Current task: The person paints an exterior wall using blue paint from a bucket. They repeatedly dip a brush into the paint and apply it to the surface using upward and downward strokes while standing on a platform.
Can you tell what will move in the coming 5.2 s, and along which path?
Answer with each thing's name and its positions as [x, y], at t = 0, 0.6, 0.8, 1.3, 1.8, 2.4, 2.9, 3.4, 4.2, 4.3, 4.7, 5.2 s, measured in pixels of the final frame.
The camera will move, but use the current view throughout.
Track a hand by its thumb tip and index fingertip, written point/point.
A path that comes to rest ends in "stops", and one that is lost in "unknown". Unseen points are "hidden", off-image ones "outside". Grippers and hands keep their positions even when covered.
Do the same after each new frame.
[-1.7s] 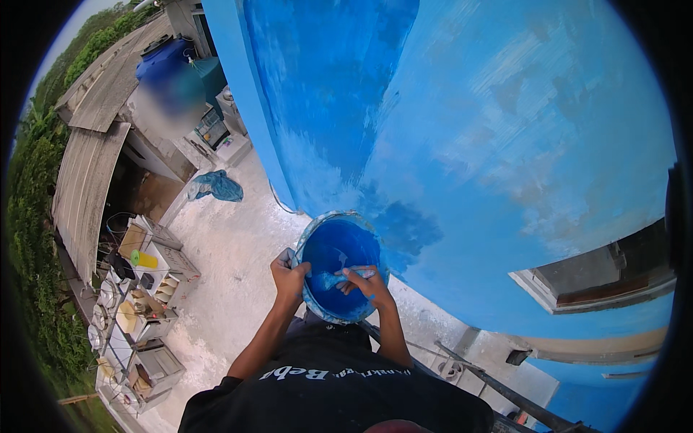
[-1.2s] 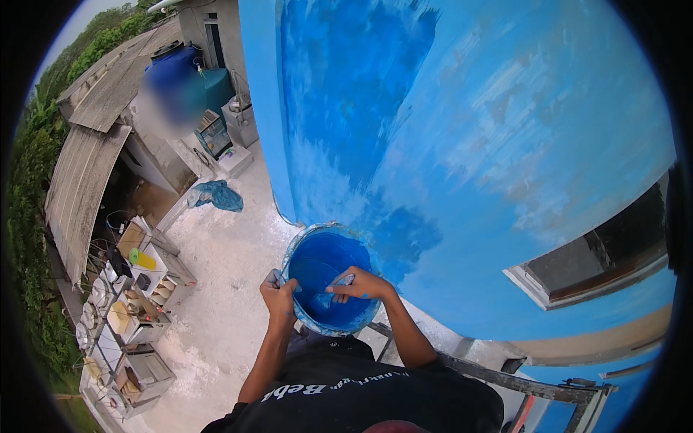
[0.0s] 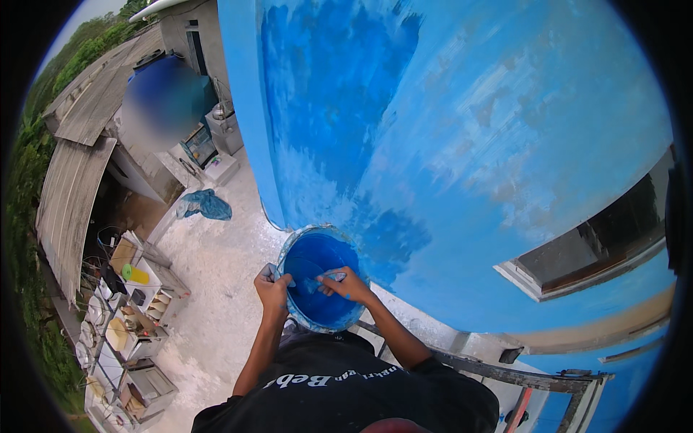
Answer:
blue paint bucket: [323, 278] [310, 286] [302, 290] [310, 291] [311, 298] [313, 282] [322, 269] [322, 262] [331, 285] [326, 282] [302, 263] [295, 258]
paintbrush: [323, 280] [313, 287] [323, 274] [341, 280] [342, 283] [348, 265] [341, 263] [354, 242] [330, 294] [327, 283] [333, 246] [365, 175]
left hand: [289, 276]/[281, 279] [282, 293]/[275, 297] [269, 296]/[262, 300] [274, 296]/[266, 297] [272, 295]/[267, 295] [274, 288]/[271, 282] [288, 274]/[284, 264] [287, 267]/[283, 258] [299, 284]/[294, 280] [293, 284]/[289, 280] [270, 275]/[264, 271] [263, 273]/[257, 269]
right hand: [319, 279]/[317, 281] [307, 290]/[309, 290] [323, 276]/[327, 272] [352, 268]/[347, 275] [347, 268]/[352, 285] [350, 260]/[350, 257] [365, 251]/[356, 255] [376, 248]/[364, 246] [337, 282]/[331, 285] [343, 272]/[334, 274] [359, 258]/[347, 253] [374, 201]/[369, 194]

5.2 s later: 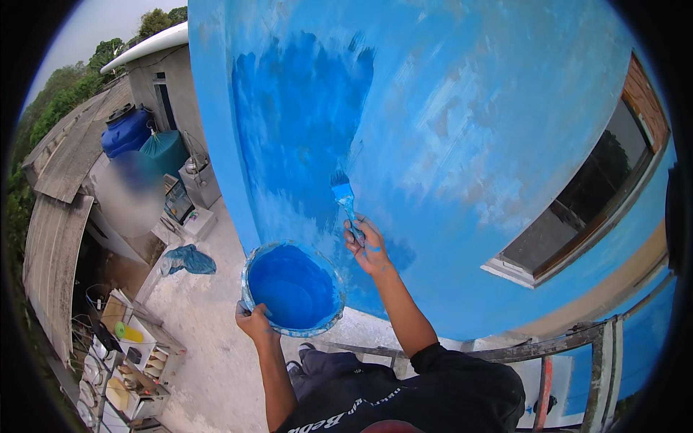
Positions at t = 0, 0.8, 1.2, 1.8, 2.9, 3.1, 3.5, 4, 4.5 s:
blue paint bucket: [292, 289] [289, 293] [289, 287] [280, 290] [281, 291] [281, 294] [281, 299] stops
paintbrush: [345, 200] [356, 148] [367, 164] [375, 118] [344, 233] [347, 215] [342, 221] [342, 199] [337, 218]
left hand: [263, 307]/[257, 304] [261, 311]/[254, 309] [260, 305]/[253, 302] [250, 308]/[244, 307] [248, 307]/[241, 304] [248, 308]/[241, 305] [246, 312]/[240, 309] [248, 315]/[242, 312] [252, 321]/[245, 319]
right hand: [358, 222]/[352, 218] [359, 152]/[360, 156] [364, 176]/[361, 172] [373, 130]/[370, 124] [345, 233]/[339, 235] [347, 218]/[342, 218] [340, 230]/[333, 231] [338, 209]/[330, 210] [339, 219]/[332, 224]

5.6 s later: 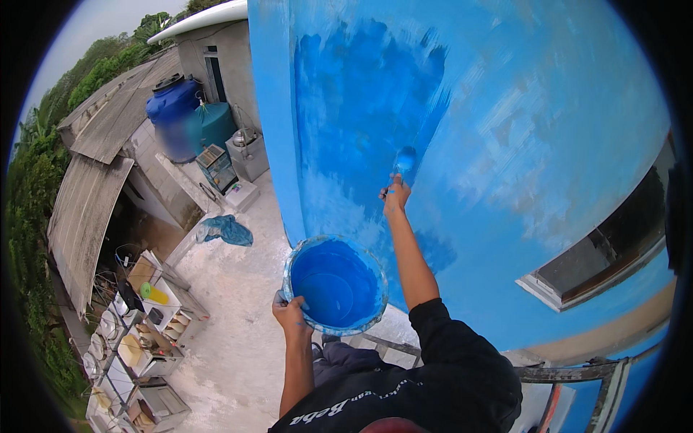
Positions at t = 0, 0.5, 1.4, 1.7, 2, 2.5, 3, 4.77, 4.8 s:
blue paint bucket: [335, 285] [329, 289] [332, 287] [337, 285] [335, 290] [346, 289] [343, 289] [357, 305] [356, 305]
paintbrush: [402, 168] [402, 142] [406, 139] [391, 213] [431, 147] [399, 217] [427, 169] [354, 309] [353, 308]
left hand: [301, 300]/[293, 299] [298, 304]/[289, 302] [301, 302]/[293, 301] [304, 300]/[296, 298] [303, 302]/[295, 299] [311, 300]/[303, 295] [309, 302]/[301, 299] [329, 313]/[326, 309] [330, 313]/[327, 309]
right hand: [399, 174]/[390, 176] [398, 150]/[388, 151] [405, 148]/[392, 148] [396, 210]/[388, 211] [430, 158]/[416, 158] [403, 215]/[397, 215] [423, 179]/[412, 178] [363, 313]/[362, 315] [363, 314]/[362, 315]

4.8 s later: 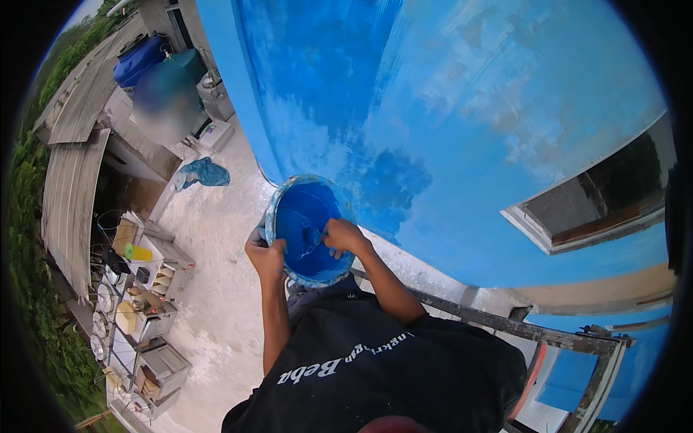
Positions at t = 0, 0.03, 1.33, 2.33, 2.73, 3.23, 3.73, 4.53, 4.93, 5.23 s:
blue paint bucket: [311, 231] [310, 230] [309, 229] [304, 216] [314, 218] [308, 218] [310, 217] [313, 216] stops
paintbrush: [316, 236] [316, 236] [298, 229] [320, 168] [398, 80] [381, 87] [371, 127] [378, 121] [394, 55] [383, 92]
left hand: [281, 241]/[277, 237] [281, 241]/[278, 236] [284, 236]/[278, 233] [271, 232]/[264, 231] [281, 229]/[273, 229] [276, 232]/[270, 228] [280, 231]/[274, 228] [282, 229]/[277, 226] stops
right hand: [326, 241]/[326, 243] [325, 241]/[326, 243] [300, 231]/[295, 229] [339, 180]/[334, 173] [398, 93]/[389, 93] [386, 97]/[376, 101] [368, 135]/[360, 141] [377, 129]/[367, 135] [394, 66]/[379, 75] [382, 101]/[372, 108]

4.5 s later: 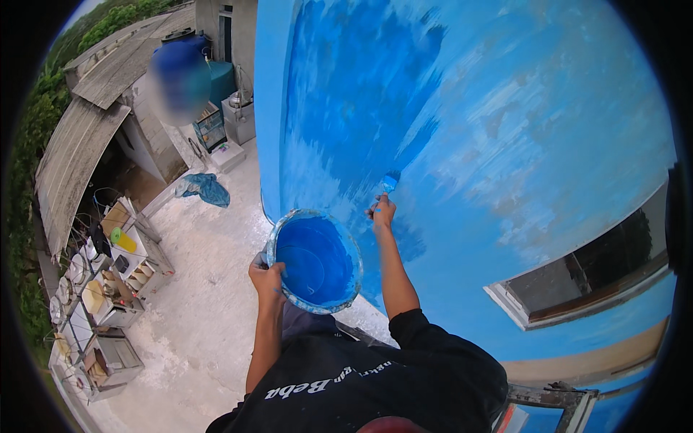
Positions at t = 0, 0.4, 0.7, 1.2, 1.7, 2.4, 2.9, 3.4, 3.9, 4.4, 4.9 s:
paintbrush: [388, 186] [417, 130] [399, 161] [427, 116] [413, 153] [426, 166] [439, 169] [443, 170] [451, 170] [428, 171] [328, 230]
right hand: [385, 193]/[374, 198] [416, 140]/[401, 145] [397, 169]/[385, 174] [429, 129]/[413, 132] [417, 164]/[403, 167] [432, 179]/[420, 179] [441, 184]/[428, 183] [444, 184]/[430, 181] [450, 185]/[437, 183] [431, 183]/[416, 185] [344, 232]/[347, 249]

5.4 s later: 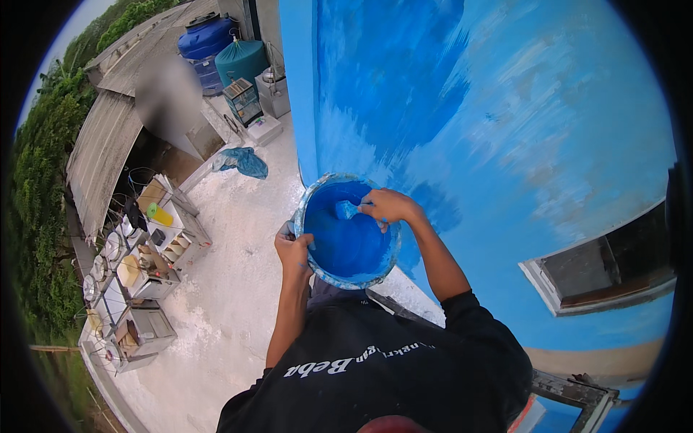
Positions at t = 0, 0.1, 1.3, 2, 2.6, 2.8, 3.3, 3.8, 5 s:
paintbrush: [352, 209] [356, 208] [352, 241] [347, 242] [338, 234] [338, 236] [339, 233] [339, 233] [340, 220]
right hand: [362, 210]/[370, 219] [366, 210]/[374, 218] [361, 246]/[357, 238] [352, 246]/[347, 239] [345, 238]/[340, 231] [346, 239]/[341, 233] [348, 236]/[343, 231] [348, 236]/[343, 231] [359, 217]/[352, 214]

